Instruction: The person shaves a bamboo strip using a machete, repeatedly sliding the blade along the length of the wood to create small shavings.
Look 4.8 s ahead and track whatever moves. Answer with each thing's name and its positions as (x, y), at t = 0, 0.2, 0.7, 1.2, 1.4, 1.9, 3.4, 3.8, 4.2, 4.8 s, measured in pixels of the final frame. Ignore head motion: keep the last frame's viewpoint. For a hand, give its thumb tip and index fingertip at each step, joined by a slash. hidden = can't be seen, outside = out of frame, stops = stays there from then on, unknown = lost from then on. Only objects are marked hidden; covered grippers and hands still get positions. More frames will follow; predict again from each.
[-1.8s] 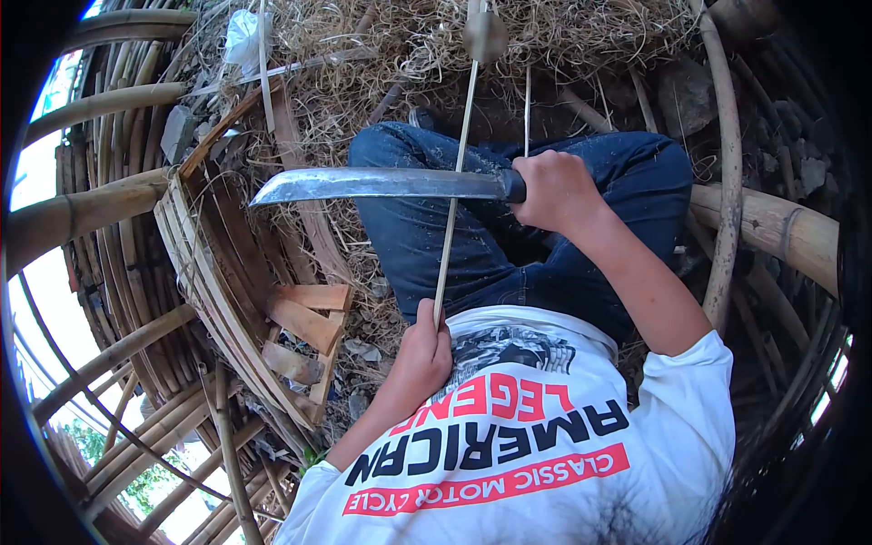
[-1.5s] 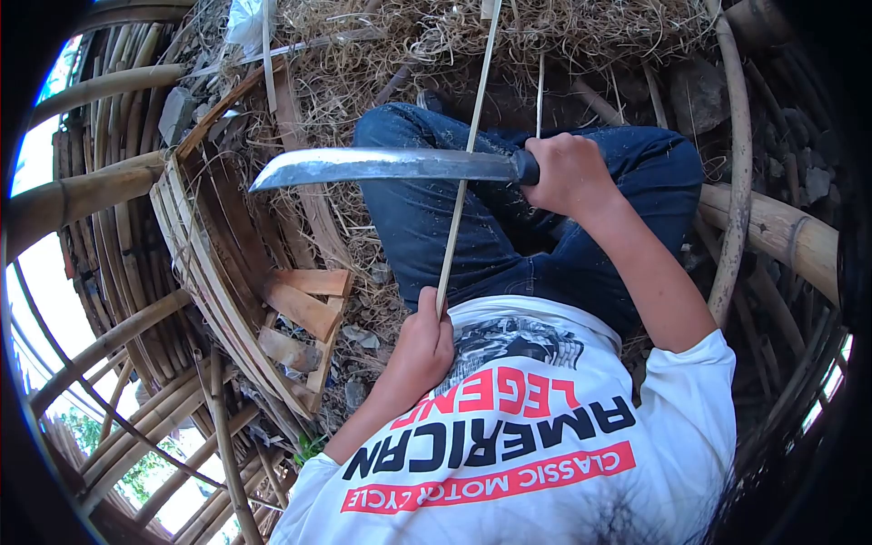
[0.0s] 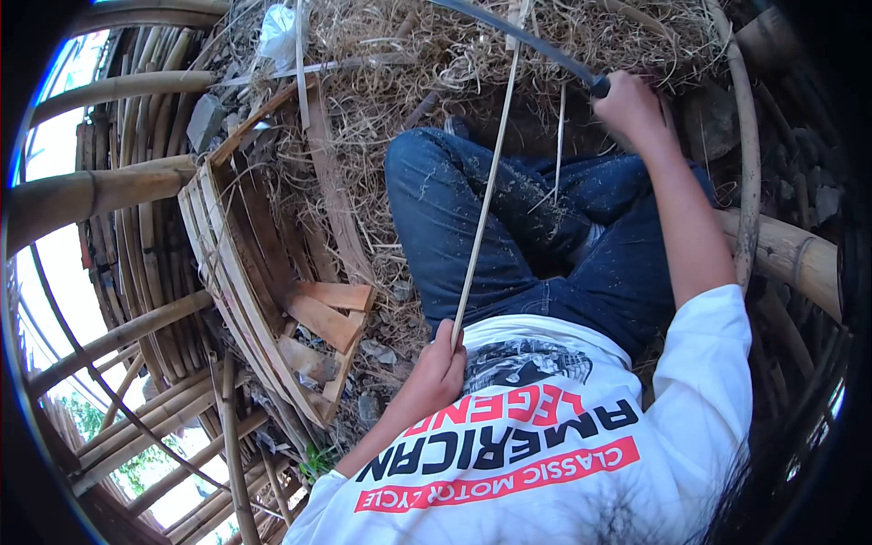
machete with dark handle: (529, 40) (513, 46) (447, 155) (502, 52) (452, 138) (409, 266) (432, 274) (429, 276) (432, 273) (437, 268)
long bamboo strip: (499, 143) (498, 143) (498, 114) (499, 99) (500, 104) (512, 131) (503, 202) (502, 202) (498, 210) (491, 223)
left hand: (462, 348)/(458, 339) (465, 348)/(460, 341) (453, 330)/(454, 341) (445, 326)/(447, 345) (442, 326)/(445, 342) (497, 360)/(480, 345) (501, 360)/(487, 344) (499, 360)/(488, 340) (496, 363)/(486, 342) (490, 365)/(473, 351)
right hand: (598, 95)/(608, 89) (573, 128)/(581, 126) (552, 154)/(561, 141) (558, 130)/(572, 124) (523, 219)/(537, 207) (503, 317)/(522, 303) (540, 282)/(548, 270) (539, 278)/(547, 267) unknown

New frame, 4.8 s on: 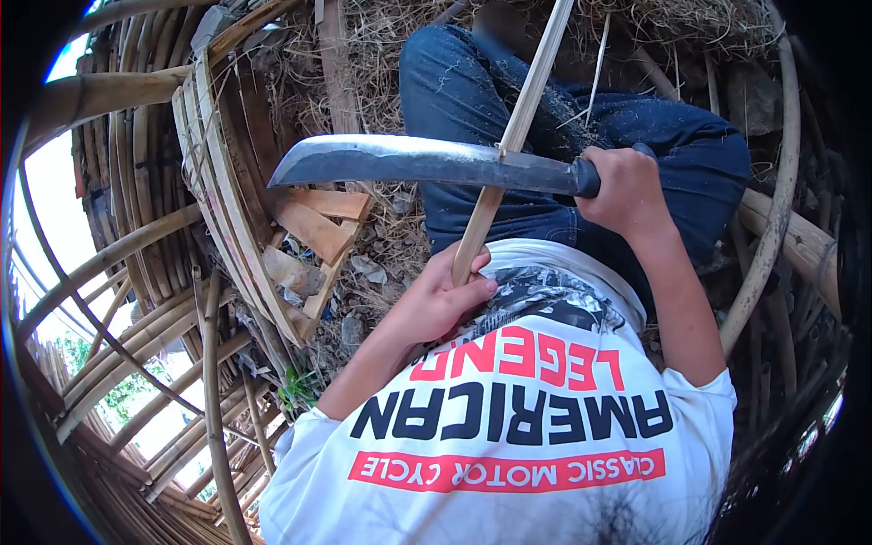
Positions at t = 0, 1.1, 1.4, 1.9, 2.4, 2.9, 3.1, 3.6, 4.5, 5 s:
machete with dark handle: (450, 163) (454, 138) (397, 174) (408, 175) (409, 201) (409, 100) (406, 103) (437, 103) (464, 109) (398, 195)
long bamboo strip: (525, 112) (502, 83) (508, 78) (507, 82) (506, 79) (524, 81) (521, 84) (514, 88) (482, 77) (508, 64)
left hand: (503, 282)/(483, 263) (457, 261)/(445, 271) (457, 236)/(458, 256) (454, 235)/(460, 252) (449, 233)/(456, 251) (472, 240)/(475, 259) (468, 241)/(470, 263) (448, 248)/(450, 272) (389, 254)/(397, 281) (428, 259)/(429, 287)
right hand: (583, 179)/(589, 168) (582, 192)/(593, 180) (536, 180)/(544, 167) (543, 180)/(546, 163) (545, 179)/(548, 165) (544, 137)/(552, 130) (541, 140)/(549, 133) (573, 135)/(578, 129) (602, 139)/(610, 128) (536, 201)/(547, 178)

